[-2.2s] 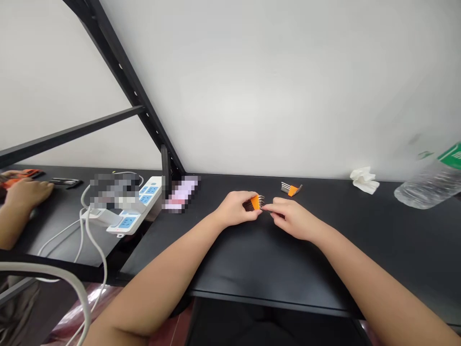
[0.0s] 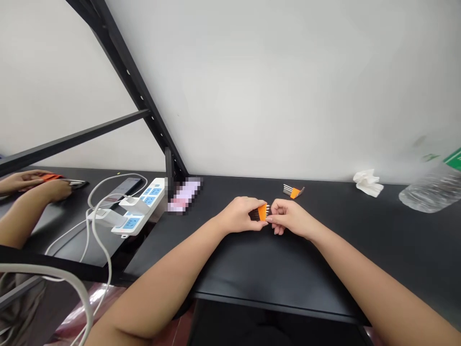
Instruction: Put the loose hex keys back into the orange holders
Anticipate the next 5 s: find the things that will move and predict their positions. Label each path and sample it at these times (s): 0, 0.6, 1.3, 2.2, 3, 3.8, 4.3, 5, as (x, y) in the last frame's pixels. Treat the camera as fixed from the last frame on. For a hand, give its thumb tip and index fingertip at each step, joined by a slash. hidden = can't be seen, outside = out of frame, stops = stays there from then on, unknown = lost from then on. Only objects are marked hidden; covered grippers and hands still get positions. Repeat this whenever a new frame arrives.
orange holder with hex keys: (262, 212) (247, 197) (245, 192) stops
orange hex key holder: (295, 193) (295, 193) (264, 211) (265, 216) (267, 216) (264, 214) stops
bunch of silver hex keys: hidden hidden hidden hidden hidden (282, 202) (289, 205) (288, 210)
left hand: (265, 222)/(267, 210) (250, 203)/(251, 195) (267, 219)/(263, 212) (267, 222)/(262, 217) (267, 221)/(261, 220) (266, 221)/(260, 217) (266, 221)/(262, 216) (263, 218)/(262, 211)
right hand: (265, 217)/(274, 218) (293, 194)/(296, 188) (268, 215)/(266, 214) (272, 210)/(268, 215) (274, 209)/(275, 215) (291, 202)/(293, 205) (302, 203)/(301, 205) (296, 216)/(295, 213)

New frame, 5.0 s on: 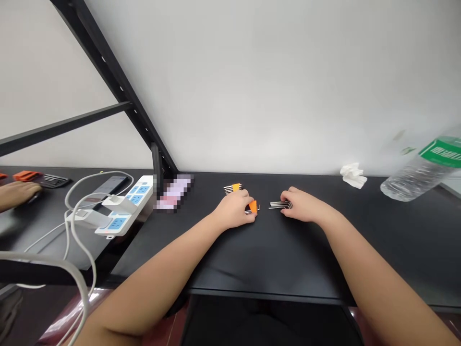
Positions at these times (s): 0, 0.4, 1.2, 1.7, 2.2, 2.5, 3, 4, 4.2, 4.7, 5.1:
orange hex key holder: (253, 207) (255, 206) (257, 209) (256, 209) (258, 210) (259, 210) (259, 213) stops
left hand: (254, 213)/(254, 207) (255, 214)/(259, 202) (258, 215)/(256, 211) (257, 214)/(256, 211) (257, 215)/(255, 213) (259, 215)/(256, 213) (260, 215)/(260, 214) (260, 217)/(263, 215) (260, 217)/(263, 216) (265, 220)/(264, 216) (263, 220)/(264, 219)
right hand: (286, 210)/(285, 207) (280, 202)/(277, 201) (265, 214)/(266, 218) (265, 216)/(268, 218) (265, 214)/(264, 216) (268, 214)/(268, 216) (268, 215)/(269, 216) (278, 212)/(276, 214) (278, 213)/(278, 213) stops

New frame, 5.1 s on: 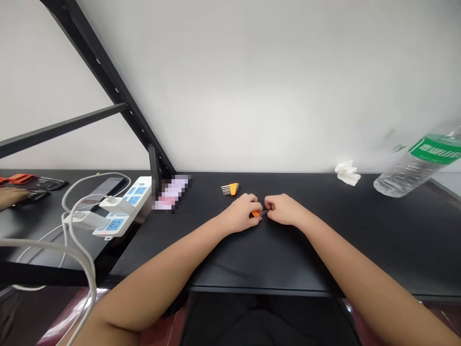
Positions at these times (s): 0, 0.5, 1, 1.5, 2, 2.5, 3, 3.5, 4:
orange hex key holder: (256, 213) (256, 215) (252, 206) stops
bunch of silver hex keys: (277, 198) (277, 198) (277, 198) (277, 198) (277, 198) (276, 198) (271, 197) (266, 198) (272, 198)
bunch of small hex keys: (264, 211) (265, 214) (260, 212) (272, 210) stops
left hand: (259, 219)/(260, 217) (259, 221)/(260, 216) (257, 209)/(259, 209) (253, 207)/(260, 205) stops
right hand: (273, 214)/(273, 213) (273, 218)/(273, 214) (264, 216)/(268, 219) (276, 210)/(283, 217) (282, 204)/(288, 210) (285, 201)/(289, 202) (282, 203)/(284, 208) (276, 204)/(277, 209) (280, 201)/(278, 200)

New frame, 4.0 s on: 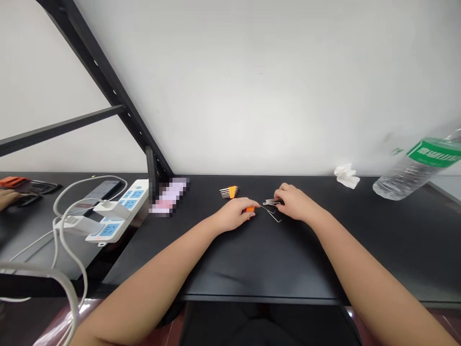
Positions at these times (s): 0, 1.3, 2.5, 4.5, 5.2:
left hand: (253, 213)/(261, 208) (253, 213)/(260, 208) (253, 213)/(260, 208) outside/(342, 322) (248, 219)/(251, 204)
right hand: (281, 204)/(278, 204) (285, 220)/(283, 223) (282, 206)/(278, 203) (278, 208)/(280, 215) (283, 199)/(278, 199)

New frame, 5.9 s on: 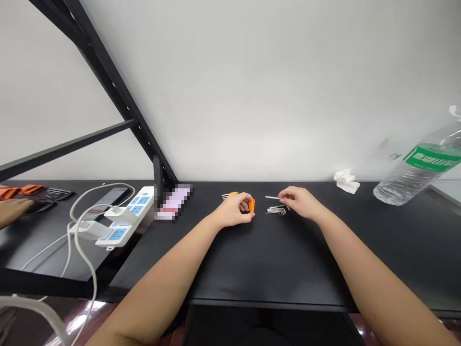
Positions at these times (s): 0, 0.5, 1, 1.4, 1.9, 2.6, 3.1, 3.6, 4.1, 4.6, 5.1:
silver hex key: (274, 198) (264, 201) (260, 204) (257, 197) (254, 193) hidden hidden hidden hidden hidden hidden
silver hex key: hidden hidden hidden hidden (274, 200) (264, 200) (263, 203) hidden hidden hidden hidden
left hand: (254, 216)/(254, 204) (256, 216)/(258, 206) (258, 218)/(262, 208) (258, 210)/(255, 196) (255, 209)/(253, 193) (257, 213)/(258, 197) (260, 219)/(262, 202) (259, 212)/(263, 202) (257, 211)/(258, 195) stops
right hand: (282, 200)/(279, 201) (276, 200)/(268, 204) (271, 206)/(260, 207) (288, 204)/(284, 204) (282, 202)/(281, 203) (278, 201)/(268, 204) (272, 214)/(266, 205) (286, 209)/(285, 212) (279, 204)/(277, 206) (274, 205)/(266, 209) (276, 202)/(269, 207)

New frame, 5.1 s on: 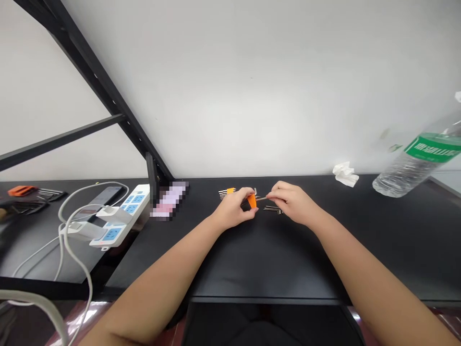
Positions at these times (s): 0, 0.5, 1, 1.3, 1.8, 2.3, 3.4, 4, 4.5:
silver hex key: hidden hidden hidden hidden hidden (276, 204) (262, 204) (260, 205) hidden
left hand: (255, 210)/(255, 195) (256, 212)/(256, 197) (256, 214)/(257, 197) (260, 218)/(260, 200) (256, 212)/(253, 196) (255, 211)/(253, 195) (258, 213)/(258, 200) (257, 213)/(259, 191) (254, 206)/(251, 183)
right hand: (274, 198)/(266, 202) (275, 197)/(266, 201) (274, 200)/(266, 206) (267, 207)/(263, 212) (280, 203)/(280, 206) (287, 208)/(286, 207) (267, 205)/(263, 205) (264, 206)/(264, 209) (281, 208)/(279, 211)

